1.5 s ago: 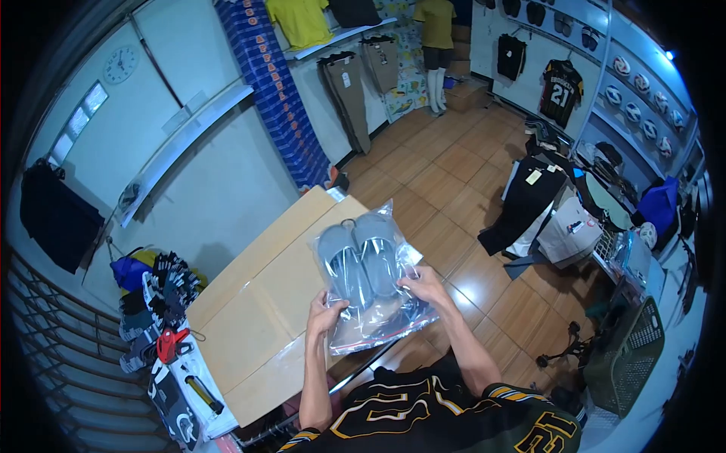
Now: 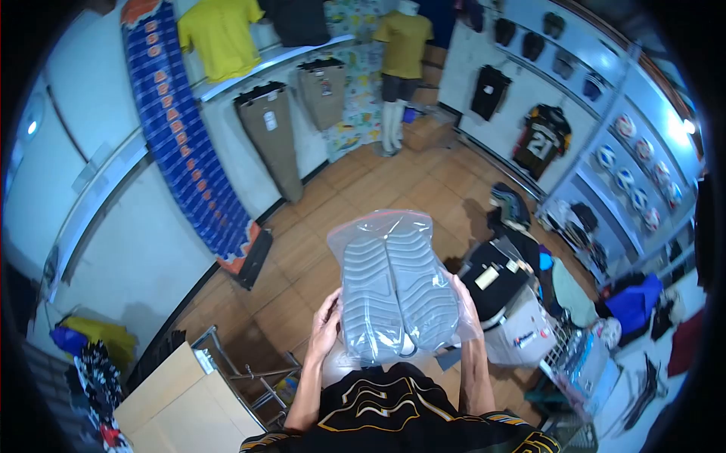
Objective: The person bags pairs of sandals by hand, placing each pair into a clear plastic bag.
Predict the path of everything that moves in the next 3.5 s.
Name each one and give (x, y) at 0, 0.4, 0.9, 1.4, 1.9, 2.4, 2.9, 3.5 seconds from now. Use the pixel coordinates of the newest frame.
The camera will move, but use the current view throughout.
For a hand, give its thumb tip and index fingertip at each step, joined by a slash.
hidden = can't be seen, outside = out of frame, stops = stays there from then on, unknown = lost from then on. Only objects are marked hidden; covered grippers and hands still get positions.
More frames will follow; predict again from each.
grey sandals in clear zip bag: (394, 290) (304, 251) (218, 231) (170, 233) (126, 242) (85, 259) (55, 263) (43, 264)
left hand: (341, 305)/(343, 290) (270, 283)/(266, 270) (212, 266)/(203, 263) (176, 269)/(169, 268) (136, 264)/(126, 268) (95, 275)/(89, 283) (61, 283)/(58, 294) (42, 283)/(39, 288)
right hand: (453, 277)/(434, 270) (342, 224)/(332, 224) (243, 199)/(238, 203) (191, 206)/(186, 208) (145, 217)/(142, 218) (100, 237)/(98, 239) (66, 248)/(66, 246) (48, 262)/(51, 257)

